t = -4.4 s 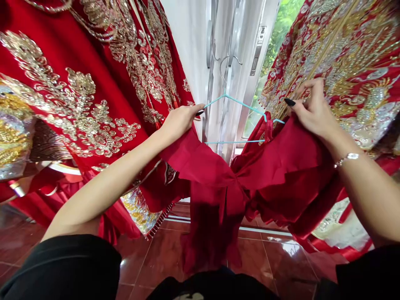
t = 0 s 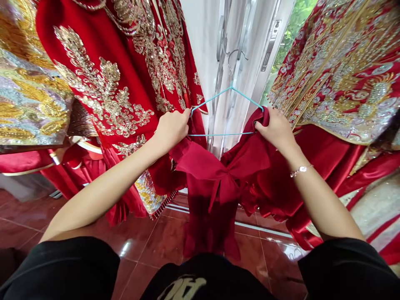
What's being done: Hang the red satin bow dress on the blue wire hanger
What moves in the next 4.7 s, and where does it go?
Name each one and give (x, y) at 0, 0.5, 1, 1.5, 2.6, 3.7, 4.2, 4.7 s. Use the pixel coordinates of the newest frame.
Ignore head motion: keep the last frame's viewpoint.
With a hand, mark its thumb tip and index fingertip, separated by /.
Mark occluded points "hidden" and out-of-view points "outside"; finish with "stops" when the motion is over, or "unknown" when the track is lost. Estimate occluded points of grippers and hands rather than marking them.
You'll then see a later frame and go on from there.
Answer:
red satin bow dress: (217, 182) (217, 179) (214, 172) (215, 170) (229, 217) (225, 214) (221, 218) (218, 223)
left hand: (182, 123)/(184, 116) (181, 122)/(185, 115) (173, 106)/(174, 108) (158, 112)/(162, 114) (196, 196)/(197, 196) (200, 196)/(201, 202) (224, 192)/(228, 188) (229, 187)/(227, 195)
right hand: (255, 123)/(264, 108) (269, 125)/(265, 112) (276, 119)/(278, 119) unknown

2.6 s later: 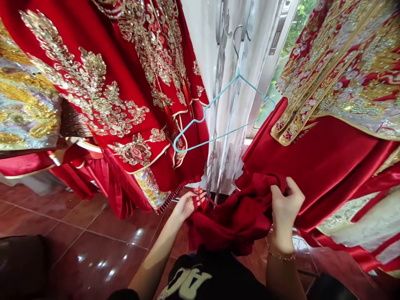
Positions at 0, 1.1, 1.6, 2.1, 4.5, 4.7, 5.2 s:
red satin bow dress: (231, 218) (228, 215) (223, 221) (220, 225) (233, 213) (238, 209) (231, 186)
left hand: (197, 195)/(199, 195) (202, 195)/(203, 201) (225, 193)/(230, 189) (231, 188)/(229, 195) (204, 130)/(206, 134) (196, 131)/(197, 131) (182, 110)/(181, 110)
right hand: (271, 185)/(277, 192) (266, 184)/(269, 187) (239, 196)/(236, 196) (233, 198)/(229, 194) (314, 152)/(323, 133) (301, 144)/(304, 133) (293, 111)/(292, 106)

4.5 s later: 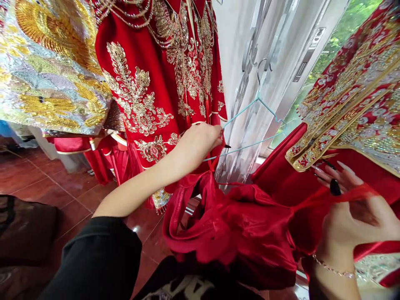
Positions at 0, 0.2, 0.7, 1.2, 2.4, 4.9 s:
red satin bow dress: (231, 227) (237, 225) (235, 200) (223, 197) (218, 198) (222, 196)
left hand: (218, 142)/(219, 145) (211, 141)/(211, 141) (201, 120)/(200, 120) (195, 126)/(196, 119) (179, 160)/(180, 160) (174, 129)/(167, 126)
right hand: (327, 182)/(340, 165) (315, 173)/(319, 162) (310, 138)/(311, 132) (302, 135)/(297, 120) (291, 200)/(301, 188) (302, 169)/(394, 143)

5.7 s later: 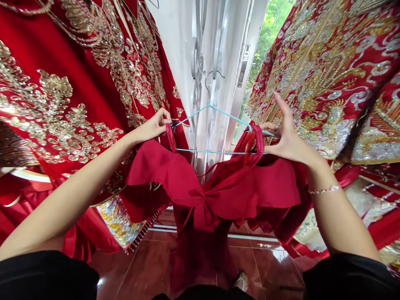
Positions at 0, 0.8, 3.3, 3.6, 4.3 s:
red satin bow dress: (206, 198) (202, 199) (218, 191) (217, 190) (204, 192)
left hand: (176, 128)/(168, 120) (161, 142)/(159, 132) (249, 147)/(250, 150) unknown
right hand: (254, 150)/(273, 91) (260, 149)/(262, 117) (256, 110)/(253, 99) (252, 112)/(253, 103) (255, 150)/(240, 143)

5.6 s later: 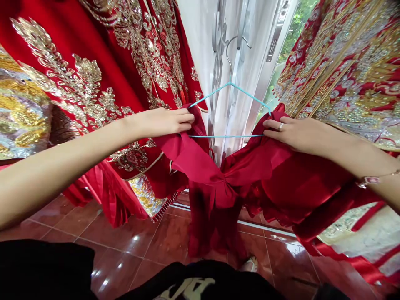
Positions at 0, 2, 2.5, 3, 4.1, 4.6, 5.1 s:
red satin bow dress: (219, 182) (217, 187) (213, 233) (219, 232) (215, 231) (218, 232) (224, 220)
right hand: (278, 132)/(261, 133) (302, 161)/(296, 155) (274, 215)/(276, 216) (273, 209)/(272, 214) (280, 209)/(270, 199) (287, 202)/(296, 195) (286, 174)/(330, 161)

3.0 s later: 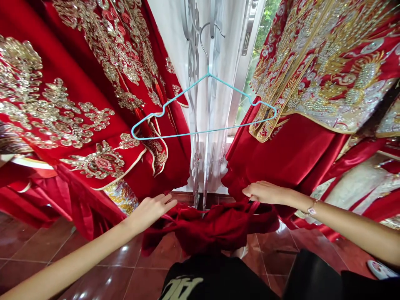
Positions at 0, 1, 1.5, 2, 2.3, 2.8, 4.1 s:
red satin bow dress: (209, 227) (205, 227) (208, 227) (213, 215) (223, 195) (224, 188) (201, 190)
left hand: (160, 203)/(170, 205) (150, 206)/(144, 208) (141, 214)/(131, 226) (152, 210)/(150, 213) (159, 200)/(157, 196) (154, 200)/(151, 189) (128, 134)/(139, 135)
right hand: (256, 197)/(256, 201) (263, 195)/(254, 187) (268, 188)/(275, 181) (266, 163)/(300, 147) (280, 126)/(329, 96) (281, 95)/(347, 51) (255, 107)/(249, 104)

